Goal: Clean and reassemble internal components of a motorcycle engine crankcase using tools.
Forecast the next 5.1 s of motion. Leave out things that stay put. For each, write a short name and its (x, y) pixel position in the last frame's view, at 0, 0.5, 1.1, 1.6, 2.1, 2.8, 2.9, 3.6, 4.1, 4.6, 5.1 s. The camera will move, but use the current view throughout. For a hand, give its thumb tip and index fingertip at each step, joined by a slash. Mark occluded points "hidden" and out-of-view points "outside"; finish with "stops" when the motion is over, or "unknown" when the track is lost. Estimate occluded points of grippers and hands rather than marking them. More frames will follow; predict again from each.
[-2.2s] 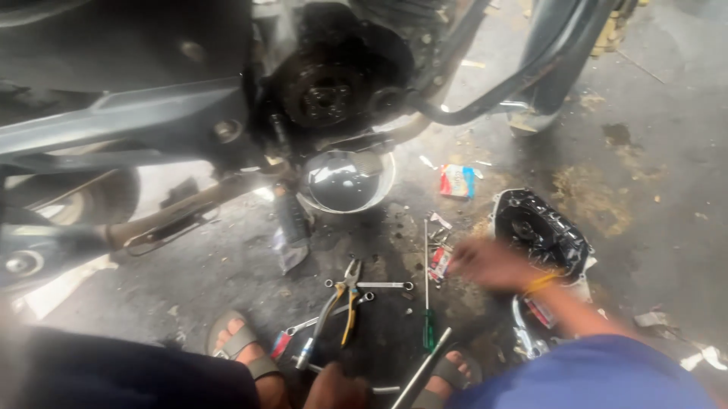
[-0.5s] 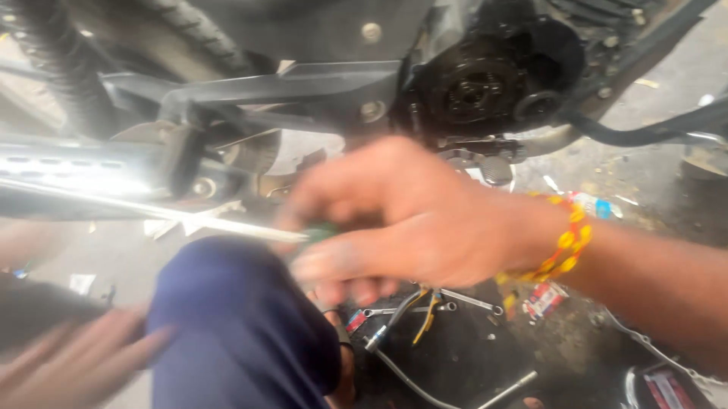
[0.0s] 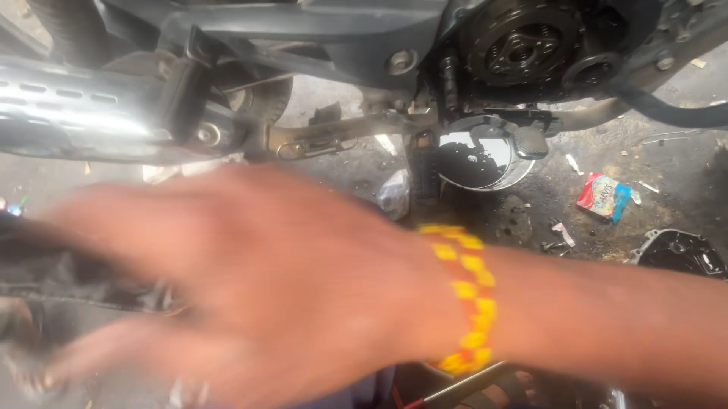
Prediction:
blue and white rag: hidden (309, 181) (467, 252) (521, 277) (678, 250) (626, 282) (630, 285) (628, 283) (578, 330) (573, 294) (568, 257)
small steel socket: hidden hidden (289, 355) hidden hidden hidden hidden hidden (541, 278) (560, 250) (609, 202)
left hand: (146, 378)/(158, 357) (111, 159)/(170, 136) (266, 382)/(259, 389) unknown
right hand: (116, 365)/(87, 238) (308, 217)/(301, 177) (668, 319)/(649, 302) (540, 295)/(547, 273) (694, 296)/(692, 255) (596, 339)/(620, 312) (599, 326)/(622, 321) (653, 273)/(647, 271) (594, 302)/(608, 277) (644, 275)/(634, 270) (688, 205)/(675, 220)

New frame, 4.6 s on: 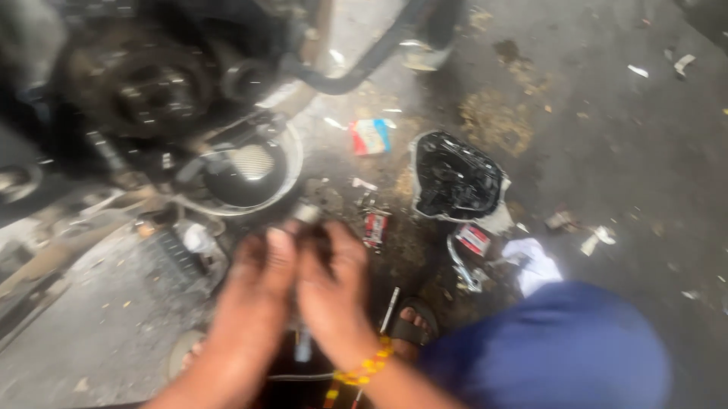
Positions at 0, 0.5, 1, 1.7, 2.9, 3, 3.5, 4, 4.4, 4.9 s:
blue and white rag: (250, 309) (213, 286) (170, 261) (163, 256) (169, 274) (166, 280) (150, 262) (149, 267) (159, 264) (186, 279)
small steel socket: (305, 214) (278, 164) (235, 86) (241, 90) (252, 87) (237, 83) (233, 85) (235, 92) (230, 92) (236, 89)
left hand: (284, 233)/(265, 235) (222, 200)/(215, 194) (280, 301)/(244, 292) (264, 306)/(234, 288) (251, 339)/(237, 311) (270, 331)/(240, 310) (252, 310)/(227, 292) (247, 314)/(224, 306) (247, 315)/(235, 300) (272, 325)/(253, 312)
right hand: (303, 235)/(295, 236) (258, 172)/(271, 185) (247, 105)/(259, 93) (252, 97)/(264, 94) (261, 99)/(275, 109) (252, 88)/(263, 110) (246, 91)/(252, 120) (263, 94)/(266, 122) (263, 85)/(250, 118) (275, 89)/(264, 129)

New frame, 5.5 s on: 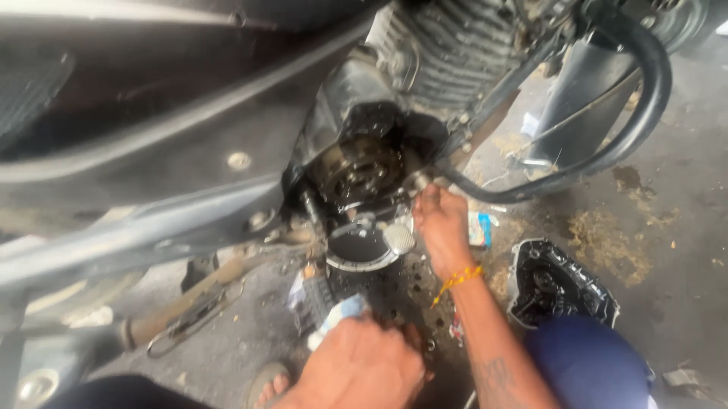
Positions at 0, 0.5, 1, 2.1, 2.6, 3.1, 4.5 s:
blue and white rag: (341, 316) (339, 329) (338, 323) outside outside outside hidden
L-shaped steel socket wrench handle: hidden hidden hidden hidden outside outside (417, 387)
left hand: (405, 372)/(390, 355) (402, 366)/(393, 345) (403, 377)/(388, 368) outside outside/(312, 402) (374, 386)/(350, 356) (359, 357)/(385, 280)
right hand: (428, 180)/(417, 201) (431, 177)/(419, 203) (421, 178)/(408, 199) (412, 162)/(409, 186) (403, 256)/(420, 230) outside/(370, 394) (428, 288)/(405, 320)

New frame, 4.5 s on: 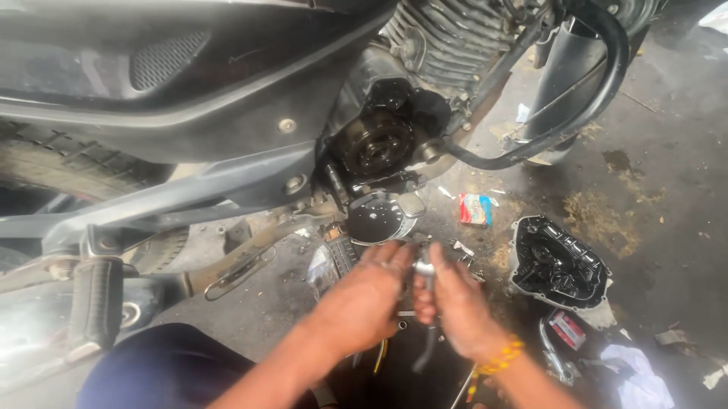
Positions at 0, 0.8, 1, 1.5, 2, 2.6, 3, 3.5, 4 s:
blue and white rag: hidden (394, 307) (399, 296) (402, 314) (423, 314) (422, 351) (415, 273) (432, 257) (456, 223)
L-shaped steel socket wrench handle: (431, 324) (428, 258) (434, 248) (443, 268) (431, 274) (454, 247) (488, 207) (485, 195) (513, 114)
left hand: (381, 306)/(401, 241) (432, 252)/(412, 261) (430, 254)/(415, 256) (426, 271)/(422, 253) (431, 275)/(420, 274) (422, 329)/(412, 313) (424, 189)/(429, 224) (454, 199)/(463, 208) (448, 176)/(465, 182)
right hand: (437, 250)/(419, 278) (421, 242)/(435, 263) (445, 234)/(443, 276) (434, 241)/(438, 259) (438, 262)/(445, 284) (470, 191)/(450, 221) (415, 225)/(430, 223) (550, 168)/(563, 177) (501, 121)/(486, 127)

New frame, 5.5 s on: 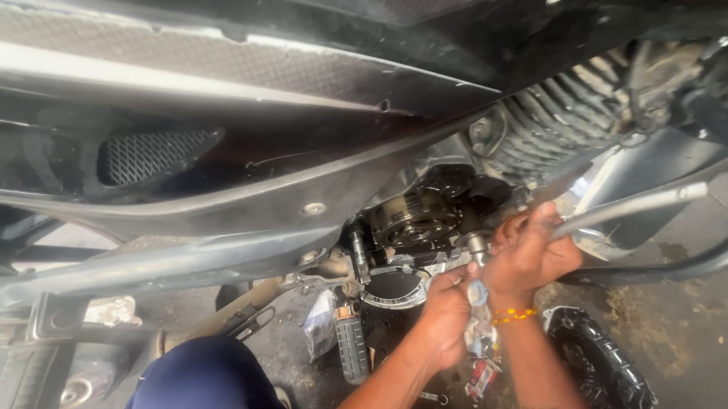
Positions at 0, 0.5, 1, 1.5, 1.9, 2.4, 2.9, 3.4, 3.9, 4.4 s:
blue and white rag: (479, 320) (456, 344) (437, 365) (324, 342) (323, 339) (331, 343) (335, 355) (336, 358) hidden hidden
L-shaped steel socket wrench handle: (580, 223) (404, 250) (393, 253) (398, 266) (390, 270) (392, 282) (571, 233) (561, 221) (511, 211) (430, 220)
left hand: (477, 270)/(486, 275) (452, 266)/(474, 269) (445, 333)/(454, 347) (333, 326)/(334, 306) (334, 284)/(316, 269) (339, 295)/(330, 267) (356, 286)/(338, 264) (365, 295)/(342, 277) (357, 313)/(337, 282) (369, 314)/(351, 292)
right hand: (549, 204)/(516, 240) (425, 236)/(440, 251) (400, 263)/(417, 251) (394, 269)/(433, 260) (391, 283)/(432, 270) (399, 292)/(440, 284) (578, 237)/(523, 246) (563, 232)/(515, 248) (491, 233)/(472, 240) (429, 239)/(443, 245)

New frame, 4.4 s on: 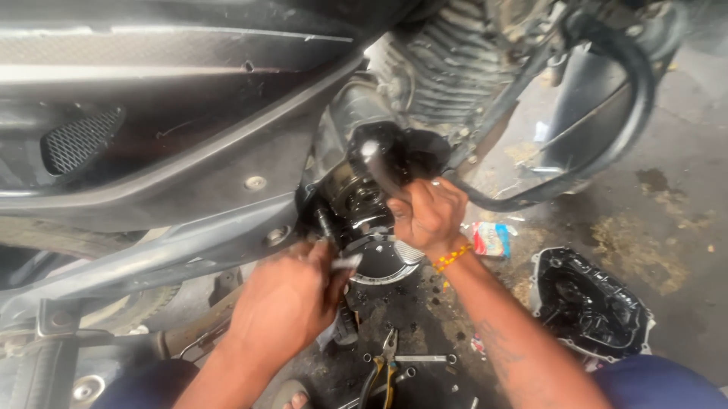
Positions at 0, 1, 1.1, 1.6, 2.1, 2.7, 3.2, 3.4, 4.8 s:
blue and white rag: hidden (426, 216) (426, 215) (421, 216) (424, 214) (420, 212) (422, 209) (419, 215) (422, 197)
L-shaped steel socket wrench handle: (390, 182) (425, 135) (426, 133) (427, 130) (426, 142) (427, 145) (426, 142) (422, 141) (420, 126)
yellow and black handled pliers: (383, 366) (383, 366) (383, 366) (383, 366) (392, 361) (414, 302) (395, 250) (383, 251) (384, 247)
left hand: (345, 281)/(327, 265) (441, 141)/(418, 139) (442, 139)/(416, 143) (444, 139)/(417, 142) (458, 149)/(419, 151) (458, 152)/(424, 128) (448, 150)/(424, 131) (452, 144)/(429, 124) (440, 139)/(414, 117)
right hand: (390, 198)/(411, 204) (501, 211)/(483, 184) (502, 221)/(493, 184) (466, 247)/(479, 239) (376, 386)/(416, 357) (434, 285)/(427, 290) (432, 228)/(413, 225) (398, 210)/(389, 214) (387, 220)/(383, 223)

